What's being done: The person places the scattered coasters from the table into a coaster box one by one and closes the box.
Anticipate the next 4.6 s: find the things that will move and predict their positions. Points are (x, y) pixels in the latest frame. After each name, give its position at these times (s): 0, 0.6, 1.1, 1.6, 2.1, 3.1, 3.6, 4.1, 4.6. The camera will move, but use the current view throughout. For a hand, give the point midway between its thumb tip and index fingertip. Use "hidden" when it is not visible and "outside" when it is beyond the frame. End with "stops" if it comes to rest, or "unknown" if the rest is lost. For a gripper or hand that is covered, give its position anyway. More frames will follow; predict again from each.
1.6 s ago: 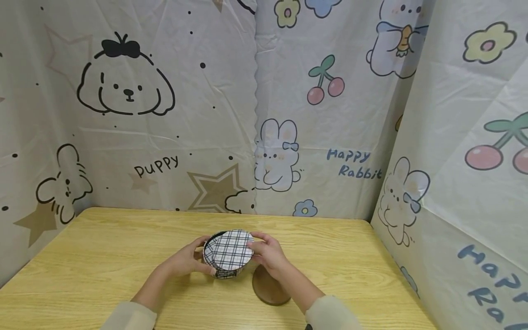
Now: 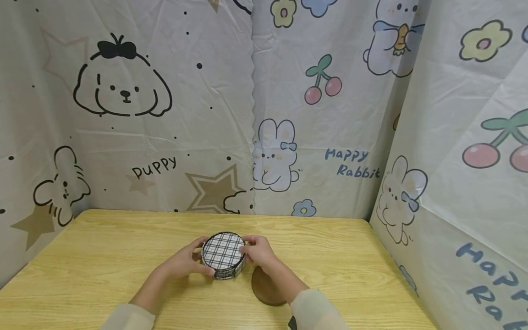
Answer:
round brown coaster: (269, 286) (269, 286) (269, 286) (271, 285) (269, 282) (265, 271) (251, 256) (233, 247) (223, 244)
right hand: (241, 240) (245, 241) (256, 252) (258, 270) (258, 276) (255, 264) (242, 250) (224, 243) (214, 239)

